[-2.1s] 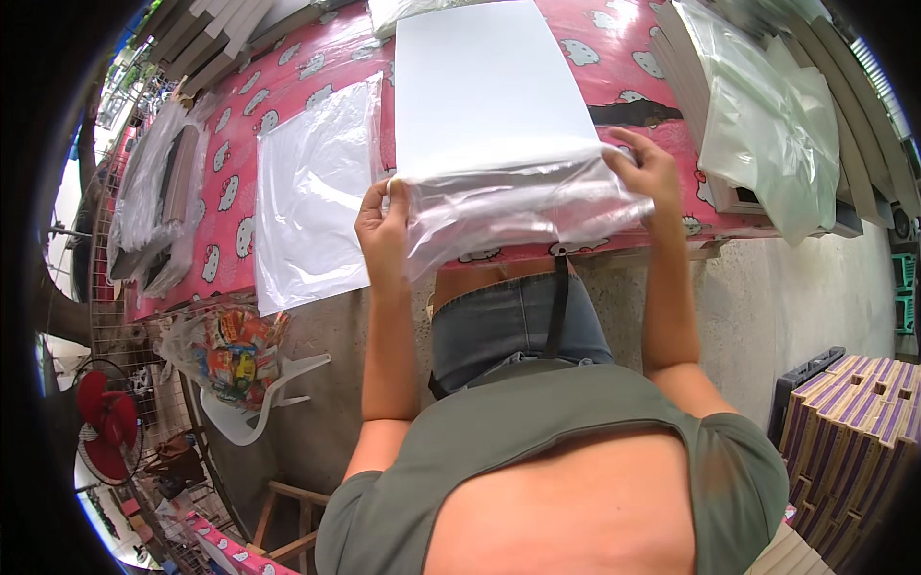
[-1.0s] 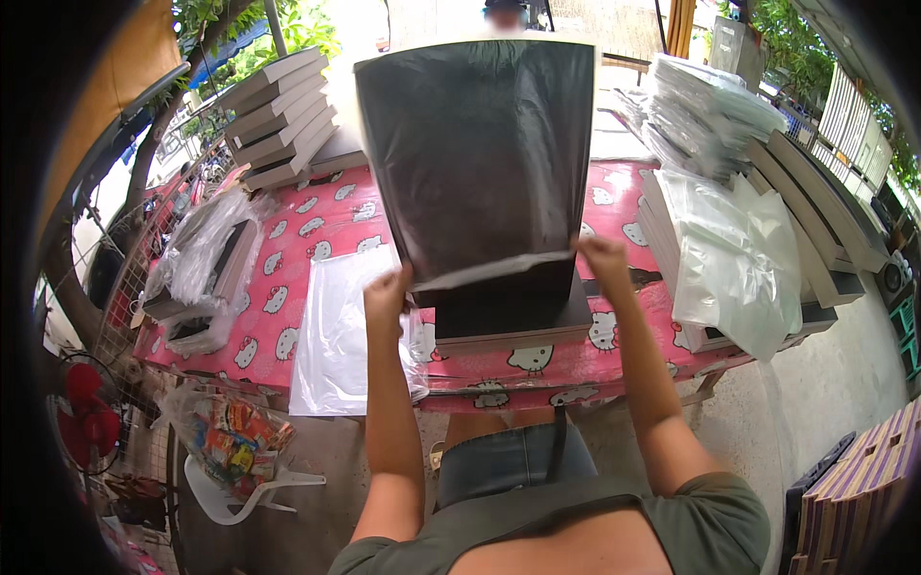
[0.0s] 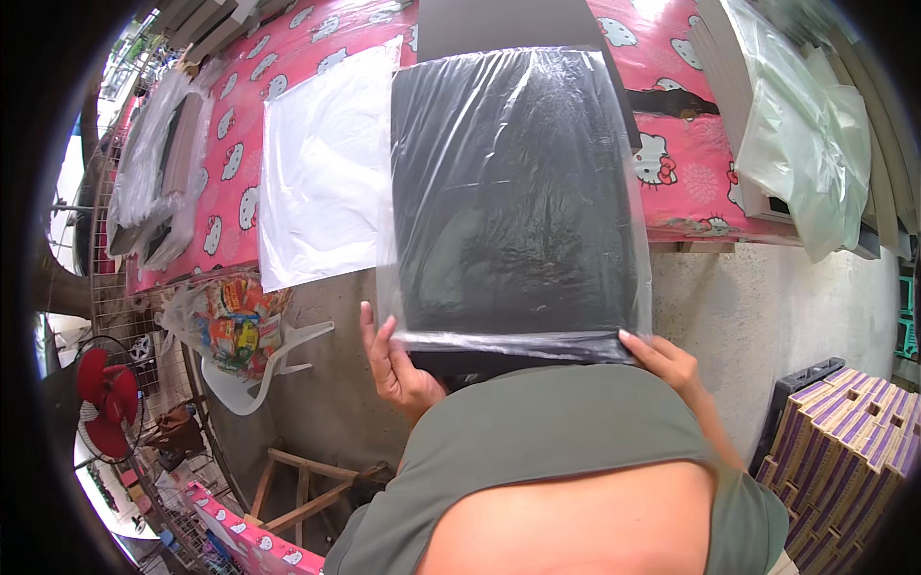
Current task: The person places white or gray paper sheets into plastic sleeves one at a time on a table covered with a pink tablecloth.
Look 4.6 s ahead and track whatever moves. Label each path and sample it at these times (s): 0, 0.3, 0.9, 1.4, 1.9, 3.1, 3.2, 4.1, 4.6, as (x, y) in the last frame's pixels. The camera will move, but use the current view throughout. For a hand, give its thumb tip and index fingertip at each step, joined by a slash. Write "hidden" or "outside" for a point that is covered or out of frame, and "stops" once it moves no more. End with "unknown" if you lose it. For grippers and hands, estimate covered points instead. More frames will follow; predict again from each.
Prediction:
white and gray paper sheet: (514, 201) (365, 153) (310, 165) (328, 169) (328, 158) stops
clear plastic sleeve: (514, 194) (364, 148) (309, 161) (328, 169) (328, 158) stops
clear plastic sleeve: (799, 137) (799, 137) (799, 137) (799, 137) (799, 137) (528, 186) (526, 192) (545, 225) (498, 298)
left hand: (389, 342)/(391, 323) (236, 276)/(230, 274) (229, 258)/(225, 256) (241, 266)/(249, 278) (233, 289)/(229, 298) (493, 179)/(486, 187) (509, 188)/(484, 215) (545, 219)/(550, 235) (381, 267)/(416, 248)
right hand: (629, 364)/(626, 331) (488, 250)/(462, 224) (390, 243)/(384, 228) (406, 259)/(401, 256) (751, 140)/(757, 133) (598, 149)/(602, 152) (602, 159)/(603, 166) (641, 183)/(637, 187) (622, 267)/(605, 256)

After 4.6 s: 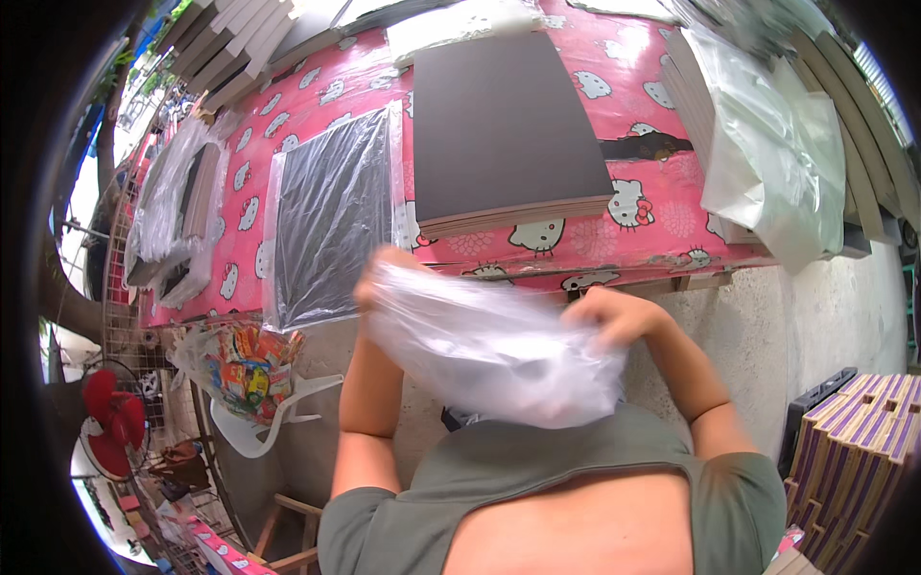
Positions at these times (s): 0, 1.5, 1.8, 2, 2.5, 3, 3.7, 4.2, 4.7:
white and gray paper sheet: (504, 126) (504, 126) (505, 111) (513, 188) (411, 33) (395, 4) (422, 28) (428, 50) (512, 277)
clear plastic sleeve: (497, 345) (523, 242) (517, 210) (526, 323) outside outside outside outside (487, 175)
left hand: (386, 312)/(416, 296) (400, 225)/(416, 225) (425, 208)/(418, 215) (424, 312)/(417, 314) (210, 59)/(226, 34) (233, 24)/(235, 21) (290, 80)/(267, 60) (284, 26)/(251, 39) (420, 222)/(373, 180)
right hand: (603, 305)/(589, 297) (618, 241)/(612, 231) (607, 187)/(615, 193) (632, 283)/(632, 290) outside outside outside (503, 1)/outside (599, 182)/(595, 157)

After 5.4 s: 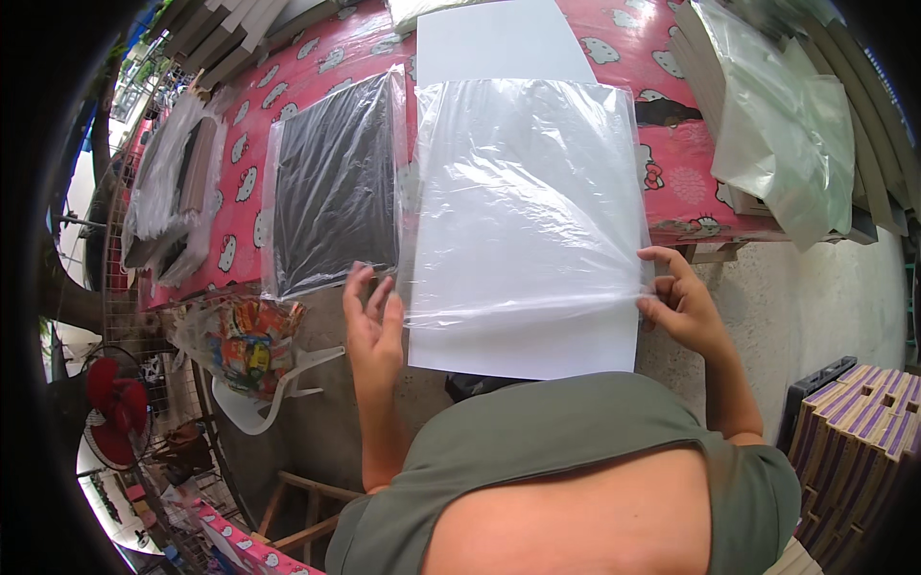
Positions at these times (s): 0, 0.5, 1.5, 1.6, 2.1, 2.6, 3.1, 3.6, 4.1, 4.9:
white and gray paper sheet: (525, 223) (544, 231) (539, 232) (559, 229) (579, 228) (442, 173) (344, 175) stops
clear plastic sleeve: (525, 198) (544, 194) (539, 223) (560, 224) (580, 228) (444, 180) (344, 175) stops
clear plastic sleeve: (777, 126) (777, 126) (777, 126) (777, 126) (777, 126) (777, 126) (777, 126) (777, 126) (781, 130) (545, 234)
left hand: (405, 301)/(377, 265) (427, 302)/(418, 272) (422, 384)/(412, 354) (417, 370)/(408, 341) (458, 318)/(456, 311) (329, 287)/(323, 294) (281, 268)/(269, 277) (267, 265)/(261, 277) (274, 262)/(256, 271) (515, 209)/(520, 190)
right hand: (646, 298)/(645, 259) (654, 311)/(660, 286) (649, 335)/(665, 297) (652, 344)/(663, 308) (663, 419)/(657, 405) (543, 314)/(538, 294) (415, 258)/(404, 237) (753, 163)/(762, 156) (841, 135)/(839, 140) (584, 177)/(582, 180)

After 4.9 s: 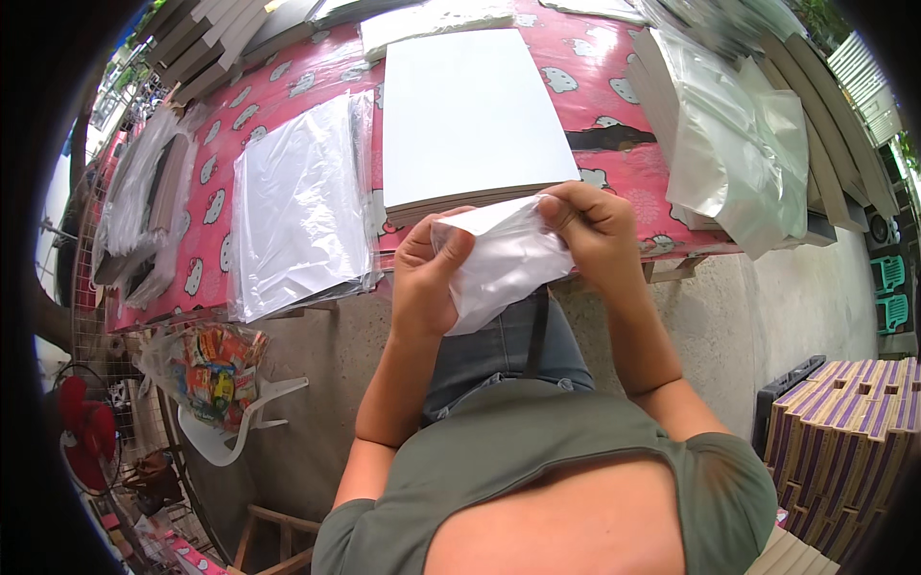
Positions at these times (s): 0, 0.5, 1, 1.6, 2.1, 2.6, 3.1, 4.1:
white and gray paper sheet: (472, 118) (472, 118) (472, 118) (472, 118) (472, 118) (467, 113) (482, 193) (481, 208)
clear plastic sleeve: (504, 259) (503, 263) (463, 295) (536, 360) (553, 304) (492, 227) (487, 304) (469, 153)
left hand: (475, 234)/(479, 216) (475, 232)/(484, 225) (427, 265)/(446, 270) (425, 332)/(449, 301) (420, 319)/(429, 299) (393, 194)/(389, 193) (367, 282)/(365, 276) (410, 266)/(357, 172)
right hand: (540, 201)/(538, 204) (529, 214)/(534, 216) (544, 327)/(538, 321) (597, 308)/(578, 303) (617, 246)/(599, 240) (569, 168)/(578, 163) (609, 248)/(611, 239) (570, 204)/(569, 155)

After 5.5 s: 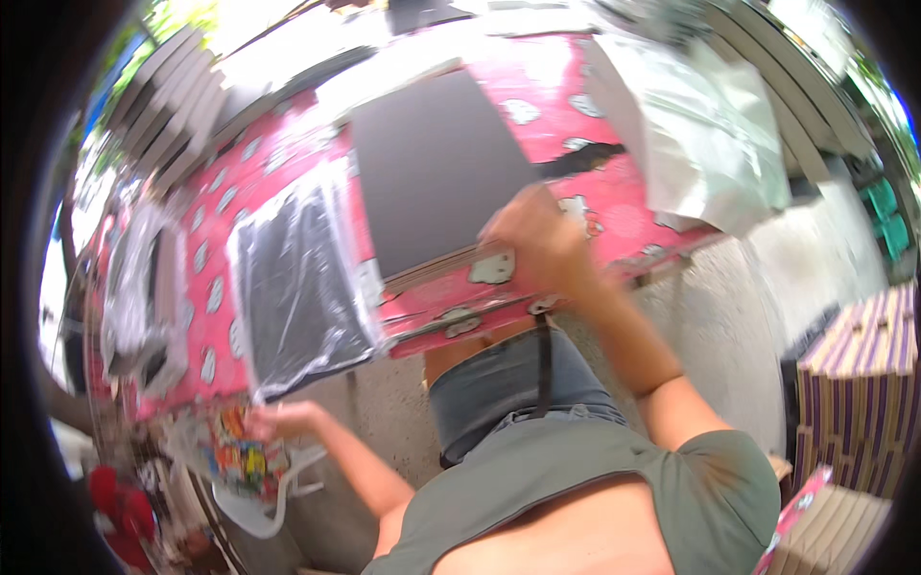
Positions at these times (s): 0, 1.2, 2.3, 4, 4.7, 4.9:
clear plastic sleeve: (698, 129) (472, 283) (498, 284) (474, 326) (514, 274) (478, 266)
left hand: (252, 404)/(247, 408) (414, 288)/(419, 273) (429, 291)/(434, 285) (312, 396)/(324, 355) (419, 335)/(431, 330) (345, 293)/(366, 297)
right hand: (511, 238)/(509, 232) (508, 246)/(511, 241) (502, 274)/(504, 280) (557, 321)/(554, 312) (555, 265)/(558, 262) (565, 243)/(569, 243)

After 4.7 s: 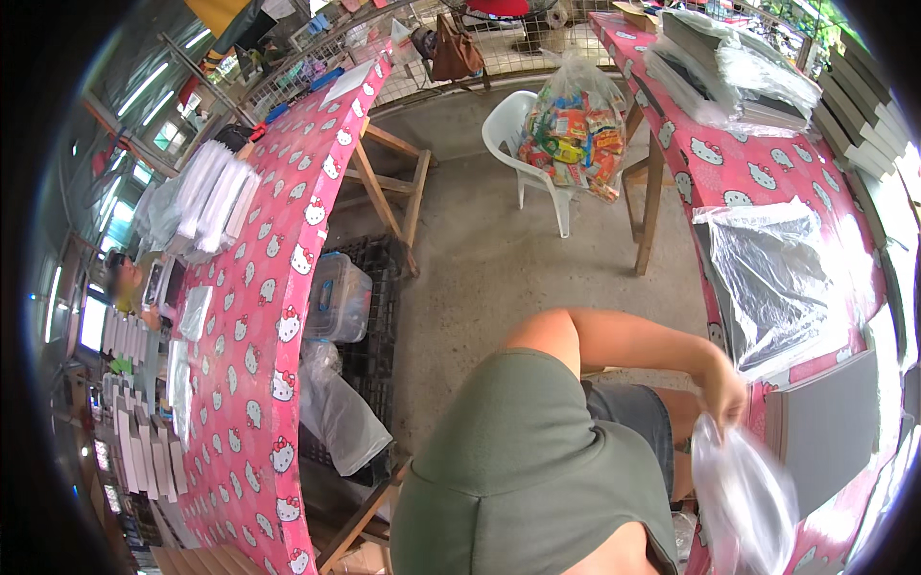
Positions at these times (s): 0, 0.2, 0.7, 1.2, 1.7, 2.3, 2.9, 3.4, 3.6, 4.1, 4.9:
white and gray paper sheet: (827, 428) (827, 428) (839, 421) (811, 439) hidden (851, 436) (757, 480) (782, 283) (794, 303) (808, 328) (808, 328)
clear plastic sleeve: (744, 496) (758, 468) (782, 469) (757, 480) hidden (873, 427) (761, 479) (784, 283) (795, 304) (808, 328) (808, 328)
left hand: (752, 425)/(746, 432) (795, 367)/(787, 384) (789, 405)/(789, 396) (765, 399)/(774, 396) (911, 319)/(906, 316) (853, 373)/(860, 334) (664, 400)/(693, 400) (705, 193)/(718, 196) (712, 222)/(723, 211) (748, 270)/(748, 254) (786, 485)/(828, 450)
right hand: (734, 526)/(730, 527) (743, 536)/(737, 537) (774, 535)/(763, 544) (732, 572)/(755, 571) unknown

